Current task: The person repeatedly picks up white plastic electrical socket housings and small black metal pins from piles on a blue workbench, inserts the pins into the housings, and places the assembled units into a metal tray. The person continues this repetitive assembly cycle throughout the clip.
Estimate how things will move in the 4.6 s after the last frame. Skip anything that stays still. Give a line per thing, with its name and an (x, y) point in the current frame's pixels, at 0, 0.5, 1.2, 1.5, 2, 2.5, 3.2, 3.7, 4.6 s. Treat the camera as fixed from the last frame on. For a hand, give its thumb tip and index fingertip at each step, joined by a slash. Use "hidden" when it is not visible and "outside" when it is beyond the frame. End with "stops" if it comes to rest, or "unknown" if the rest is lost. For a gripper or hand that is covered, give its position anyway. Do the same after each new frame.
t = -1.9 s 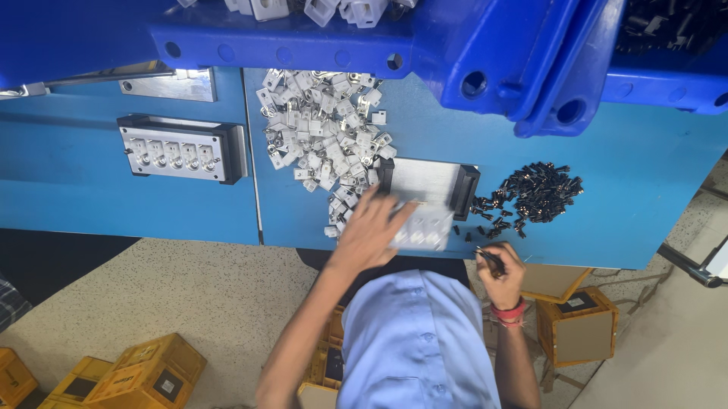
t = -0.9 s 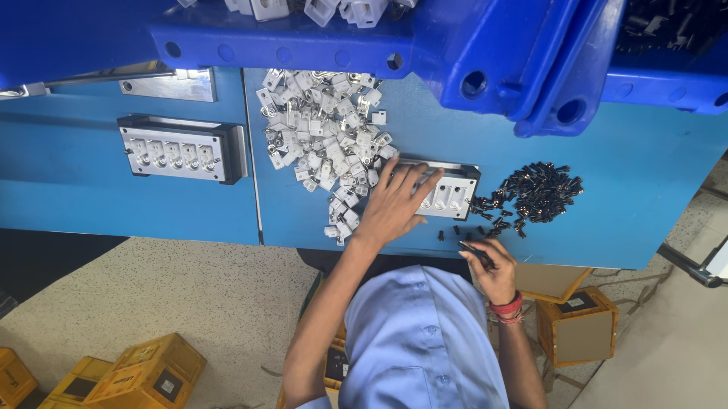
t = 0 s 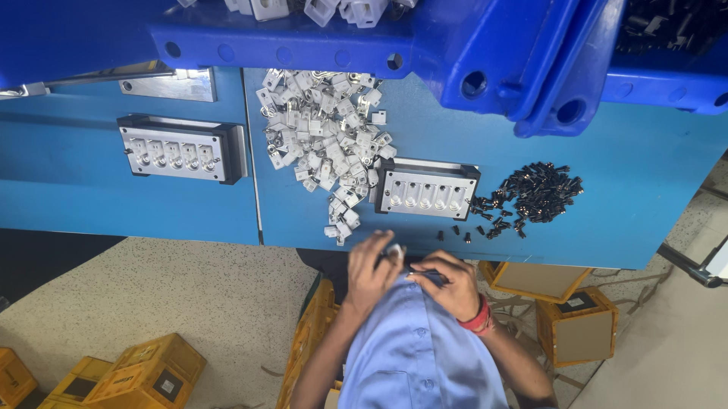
white plastic socket housing: (395, 252) (399, 261) (399, 260) (404, 255) (464, 213) (459, 197) stops
white plastic socket housing: hidden hidden hidden hidden hidden (347, 229) (353, 252) (402, 268) (418, 266)
small black metal pin: (441, 235) (441, 235) (441, 235) (441, 235) (441, 235) (441, 235) (422, 247) (411, 266) hidden
left hand: (402, 256)/(390, 256) (401, 265)/(406, 247) (401, 266)/(405, 249) (409, 280)/(406, 242) (357, 234)/(347, 222) (356, 236)/(345, 228) (348, 253)/(345, 236) (408, 273)/(410, 257) (415, 291)/(420, 254)
right hand: (410, 278)/(415, 266) (430, 259)/(426, 247) (425, 295)/(419, 288) (426, 279)/(423, 261) (456, 223)/(468, 205) (444, 248)/(451, 234) (426, 259)/(427, 248) (411, 279)/(416, 266) (421, 285)/(425, 264)

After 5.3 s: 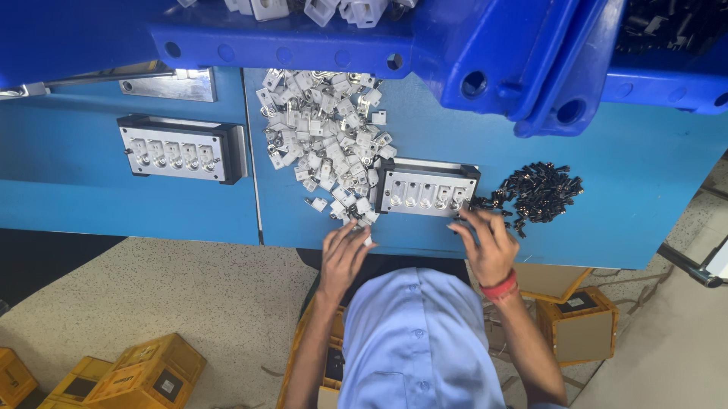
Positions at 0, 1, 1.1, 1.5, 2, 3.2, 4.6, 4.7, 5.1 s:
white plastic socket housing: (366, 239) (400, 263) (401, 264) (405, 267) (431, 214) (427, 193) stops
white plastic socket housing: (371, 216) (371, 216) (371, 216) (371, 216) (371, 216) (421, 259) (412, 192) stops
left hand: (371, 247)/(368, 233) (404, 269)/(408, 252) (405, 269)/(409, 251) (407, 273)/(412, 250) (363, 244)/(373, 226) (423, 271)/(423, 251) (388, 206)/(379, 182) (344, 201)/(333, 182) (320, 218)/(314, 203)
right hand: (451, 227)/(463, 210) (439, 268)/(432, 259) (441, 300)/(440, 295) (421, 314)/(419, 301) (424, 228)/(435, 206) (425, 267)/(432, 259) (508, 276)/(508, 271) (509, 256)/(507, 249) (466, 233)/(476, 225)

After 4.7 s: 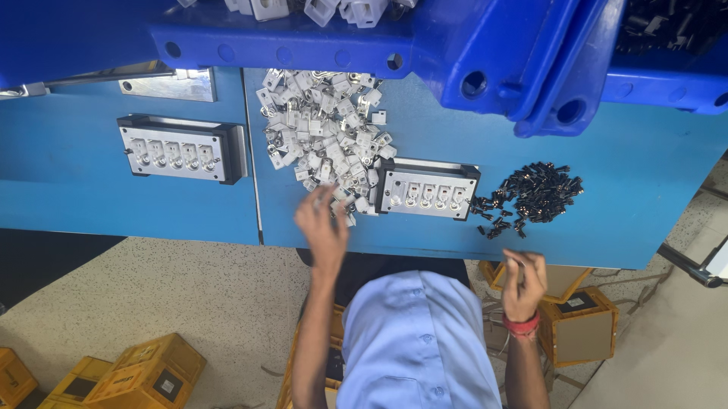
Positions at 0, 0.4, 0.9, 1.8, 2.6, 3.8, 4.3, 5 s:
small black screwdriver: hidden hidden (432, 288) (423, 280) hidden (456, 249) (453, 272) (470, 249)
white plastic socket housing: (318, 207) (317, 210) (398, 271) (407, 266) (397, 192) stops
white plastic socket housing: hidden (301, 195) (301, 195) (301, 195) (301, 195) (358, 245) (420, 263) (428, 257)
left hand: (344, 202)/(333, 183) (320, 220)/(314, 205) (401, 276)/(397, 265) (408, 275)/(418, 255) (385, 206)/(378, 183) (362, 243)/(363, 232) (423, 268)/(430, 250) (424, 263)/(436, 245)
right hand: (509, 258)/(507, 250) (467, 234)/(477, 227) (413, 293)/(420, 283) (438, 307)/(431, 296) (492, 258)/(490, 252) (450, 246)/(454, 236) (433, 270)/(436, 261) (448, 291)/(446, 288)

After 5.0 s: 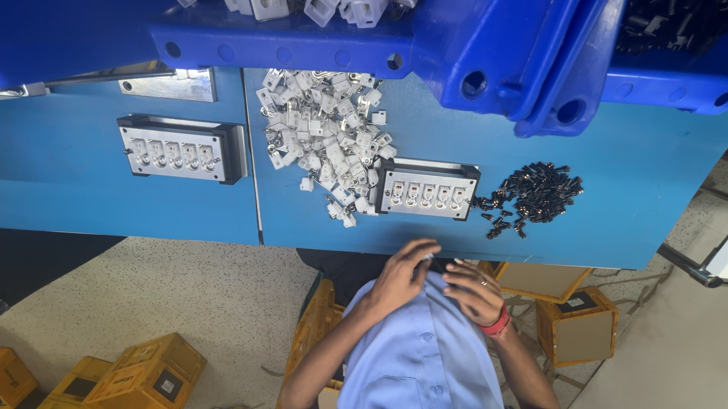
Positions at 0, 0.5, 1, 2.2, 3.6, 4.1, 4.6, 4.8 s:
five-slot metal tray: (427, 194) (427, 194) (427, 194) (427, 194) (427, 194) (428, 194) (200, 223) (107, 200)
small black screwdriver: (469, 248) (480, 234) (480, 238) (459, 273) (462, 245) (465, 248) stops
white plastic socket housing: (428, 257) (395, 218) stops
left hand: (424, 262)/(435, 244) (388, 248)/(396, 229) (441, 252)/(450, 238) (453, 262)/(460, 255) (431, 247)/(432, 234) (435, 209)/(431, 200) (191, 239)/(196, 222) (99, 216)/(108, 194)
right hand: (448, 290)/(446, 288) (468, 228)/(477, 216) (465, 233)/(474, 222) (464, 271)/(463, 262) (451, 243)/(460, 231) (458, 243)/(465, 230) stops

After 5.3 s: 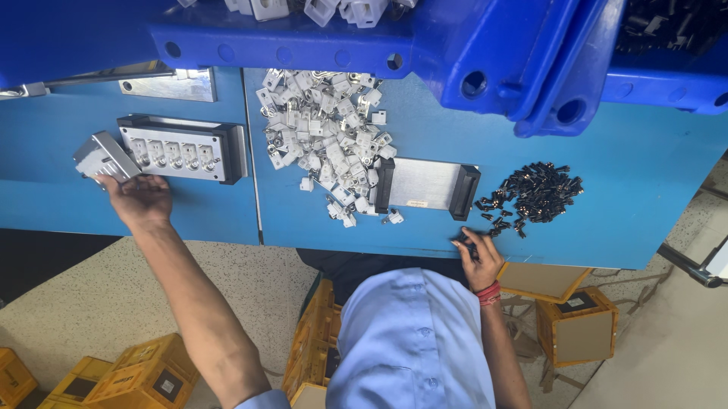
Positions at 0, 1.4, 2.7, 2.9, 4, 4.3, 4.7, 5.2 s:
small black screwdriver: (470, 248) (433, 271) hidden hidden hidden hidden hidden hidden
white plastic socket housing: hidden (395, 261) (411, 261) (409, 257) (400, 234) stops
white plastic socket housing: hidden hidden hidden hidden (404, 252) (411, 262) (410, 259) (437, 280)
left hand: (93, 182)/(125, 170) (398, 261)/(400, 251) (416, 274)/(419, 250) (385, 241)/(390, 227) (409, 262)/(405, 243) (412, 268)/(417, 248) (410, 266)/(417, 245) (381, 291)/(378, 244)
right hand: (460, 241)/(465, 228) (419, 272)/(421, 259) (432, 297)/(431, 290) (469, 253)/(468, 244) (434, 272)/(435, 261) (436, 264)/(433, 256) (442, 307)/(435, 297) (429, 293)/(439, 271)

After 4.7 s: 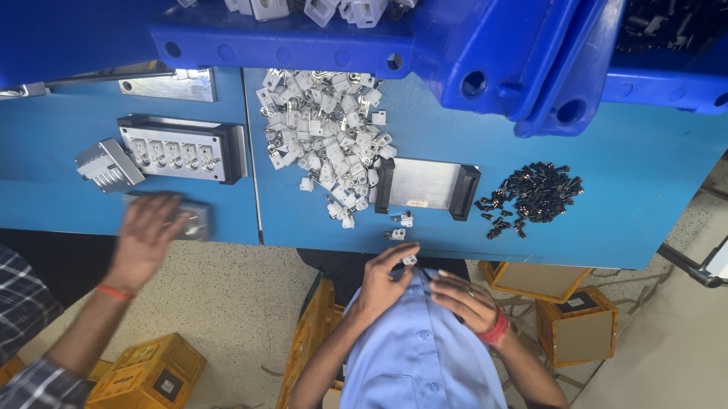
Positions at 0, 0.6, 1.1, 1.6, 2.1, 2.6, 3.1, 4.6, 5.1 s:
five-slot metal tray: (173, 217) (173, 217) (232, 219) (431, 200) (427, 195) stops
small black screwdriver: hidden hidden hidden hidden hidden hidden hidden (515, 236) (484, 261)
white plastic socket housing: (406, 220) (406, 220) (406, 220) (406, 220) (406, 220) (406, 220) (407, 222) (428, 195) (428, 195)
white plastic socket housing: (398, 234) (398, 234) (398, 234) (397, 235) (396, 235) (408, 252) (445, 217) (444, 196) (444, 196)
white plastic socket housing: (409, 259) (436, 280) (491, 267) (499, 270) (462, 202) (459, 197) stops
white plastic socket housing: hidden hidden (349, 222) (349, 222) (349, 222) (349, 222) (349, 222) (354, 221) (404, 257)
left hand: (409, 266)/(416, 245) (380, 291)/(377, 244) (253, 235)/(236, 199) (427, 225)/(452, 170) (409, 247)/(404, 230) (418, 256)/(405, 246) (401, 236)/(403, 220) (359, 234)/(356, 217) (410, 269)/(407, 247)
right hand: (441, 307)/(434, 297) (429, 293)/(438, 271) (484, 271)/(495, 257) (493, 274)/(504, 261) (458, 212)/(468, 193) (418, 278)/(427, 253) (434, 229)/(452, 210) (500, 225)/(505, 216) (463, 252)/(469, 247)

